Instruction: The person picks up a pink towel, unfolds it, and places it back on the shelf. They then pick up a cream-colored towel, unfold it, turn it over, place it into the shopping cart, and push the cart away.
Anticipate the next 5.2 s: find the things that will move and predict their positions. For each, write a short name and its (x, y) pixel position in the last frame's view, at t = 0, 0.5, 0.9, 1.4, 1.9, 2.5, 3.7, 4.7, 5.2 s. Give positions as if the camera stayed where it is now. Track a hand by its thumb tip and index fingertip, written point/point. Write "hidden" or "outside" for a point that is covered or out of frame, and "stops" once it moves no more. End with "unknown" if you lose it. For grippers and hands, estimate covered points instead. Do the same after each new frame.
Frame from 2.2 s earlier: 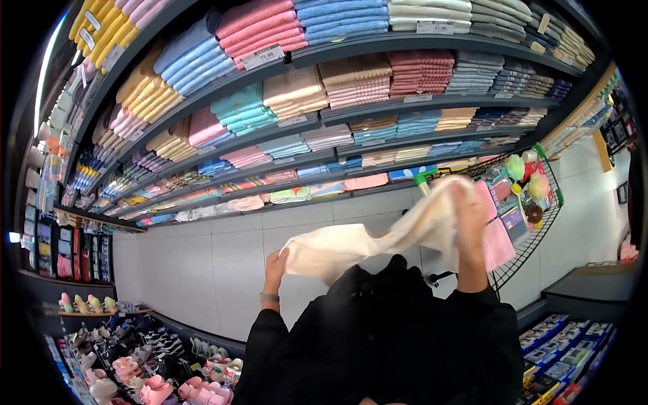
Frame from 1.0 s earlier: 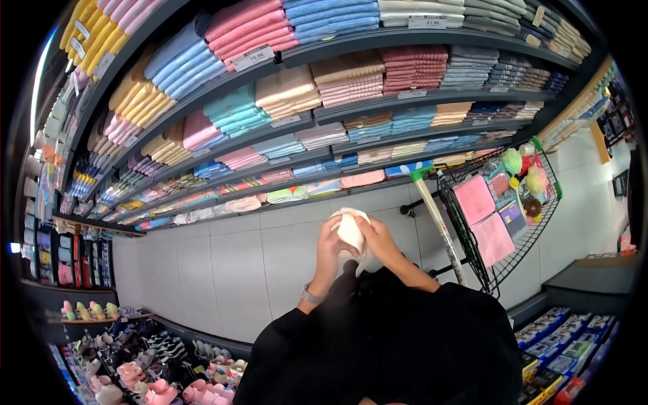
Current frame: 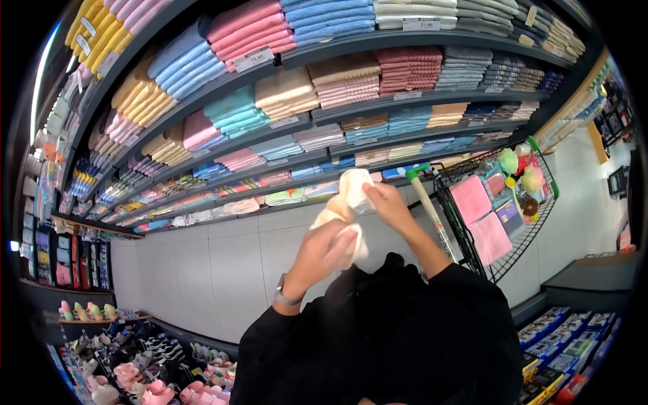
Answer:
cream-colored towel: (344, 208) (344, 214) (343, 209) (344, 220) (343, 229) (331, 222) (356, 245) (364, 254) (367, 260)
left hand: (352, 235)/(351, 231) (337, 202)/(333, 201) (341, 196)/(337, 199) (343, 200)/(340, 203) (342, 210)/(341, 206) (311, 206)/(309, 200) (348, 223)/(348, 216) (357, 232)/(340, 221) (362, 240)/(351, 232)
right hand: (367, 185)/(363, 196) (352, 201)/(357, 211) (344, 210)/(340, 206) (350, 216)/(347, 213) (355, 223)/(346, 223) (367, 229)/(366, 224) (360, 226)/(348, 237) (364, 233)/(349, 236) (367, 238)/(352, 241)

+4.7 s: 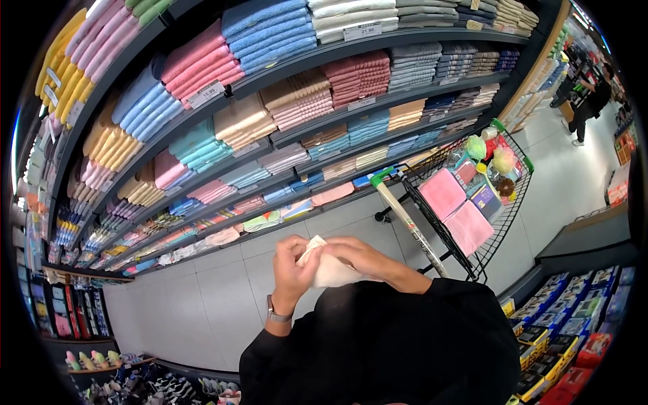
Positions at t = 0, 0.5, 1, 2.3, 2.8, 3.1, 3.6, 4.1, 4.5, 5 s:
cream-colored towel: (330, 268) (334, 273) (317, 246) (328, 262) (332, 262) (335, 264) (389, 226) (452, 205) (482, 162) (479, 198)
left hand: (319, 248)/(300, 240) (325, 255)/(313, 249) (322, 265)/(318, 260) (325, 243)/(320, 234) (323, 245)/(316, 245) (324, 250)/(317, 248) (333, 245)/(325, 239) (347, 185)/(347, 173) (360, 145)/(368, 134) (256, 217)/(248, 207)
right hand: (326, 248)/(313, 253) (330, 252)/(317, 257) (330, 234)/(335, 239) (330, 249)/(329, 246) (330, 253)/(330, 253) (330, 254)/(326, 251) (438, 213)/(429, 203) (522, 177)/(510, 175) (525, 155)/(514, 150) (553, 159)/(542, 142)

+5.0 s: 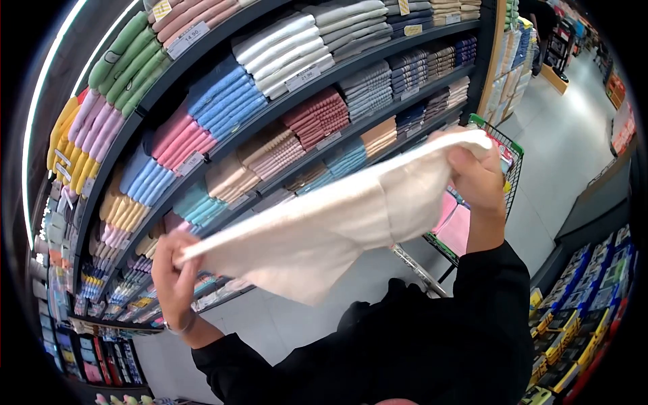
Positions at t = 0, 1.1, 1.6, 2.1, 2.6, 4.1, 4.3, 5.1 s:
cream-colored towel: (334, 223) (273, 264) (284, 256) (293, 254) (289, 250) (309, 268) (305, 274) (294, 275)
left hand: (197, 256)/(191, 251) (196, 269)/(196, 267) (264, 258)/(261, 253) (293, 267)/(281, 236) (280, 266)/(279, 261) (271, 271)/(263, 250) (291, 276)/(285, 254) (266, 263)/(261, 258)
right hand: (446, 152)/(429, 140) (306, 216)/(303, 221) (298, 235)/(296, 234) (303, 240)/(299, 247) (301, 243)/(299, 249) (325, 262)/(322, 256) (309, 272)/(307, 264) (315, 287)/(320, 284)

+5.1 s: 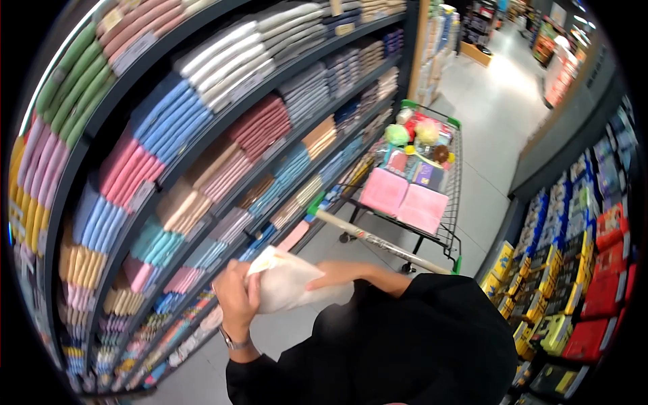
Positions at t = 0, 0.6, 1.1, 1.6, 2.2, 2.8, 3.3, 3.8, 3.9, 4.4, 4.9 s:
cream-colored towel: (286, 280) (299, 280) (292, 272) (310, 295) (438, 261) (459, 245) (457, 233) (404, 170) (391, 151) (396, 170) (396, 181)
left hand: (257, 272)/(251, 268) (312, 312)/(314, 306) (261, 296)/(257, 285) (283, 302)/(282, 291) (416, 278)/(398, 243) (425, 236)/(413, 230) (445, 241)/(442, 211) (383, 177)/(390, 163) (377, 169)/(385, 156) (368, 173)/(371, 154) (380, 170)/(380, 167)
right hand: (308, 289)/(310, 286) (318, 240)/(299, 254) (315, 271)/(304, 265) (339, 290)/(336, 282) (466, 244)/(460, 239) (486, 232)/(481, 223) (460, 233)/(459, 225) (440, 181)/(428, 186) (434, 180)/(410, 187) (416, 180)/(406, 182) (411, 187)/(405, 190)

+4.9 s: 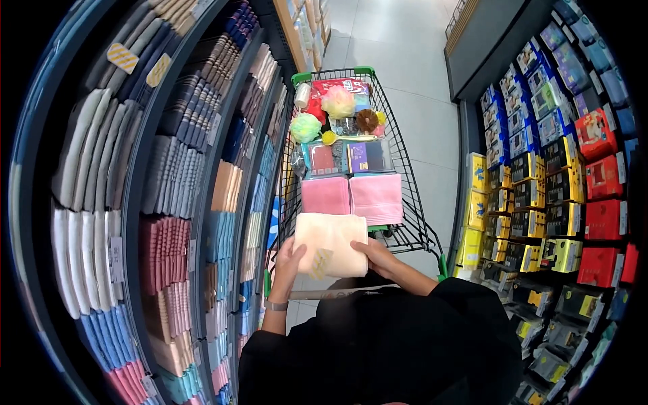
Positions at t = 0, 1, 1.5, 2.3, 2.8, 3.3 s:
cream-colored towel: (331, 245) (344, 208) (354, 224) (331, 201) (328, 200) (335, 188)
left hand: (305, 246)/(304, 235) (336, 244)/(341, 225) (317, 240)/(304, 219) (317, 210)/(311, 202) (311, 212)/(309, 204) (295, 213)/(285, 204)
right hand: (353, 243)/(347, 240) (371, 202)/(354, 201) (383, 223)/(363, 215) (350, 194)/(349, 189) (344, 214)/(348, 212) (421, 193)/(417, 190)

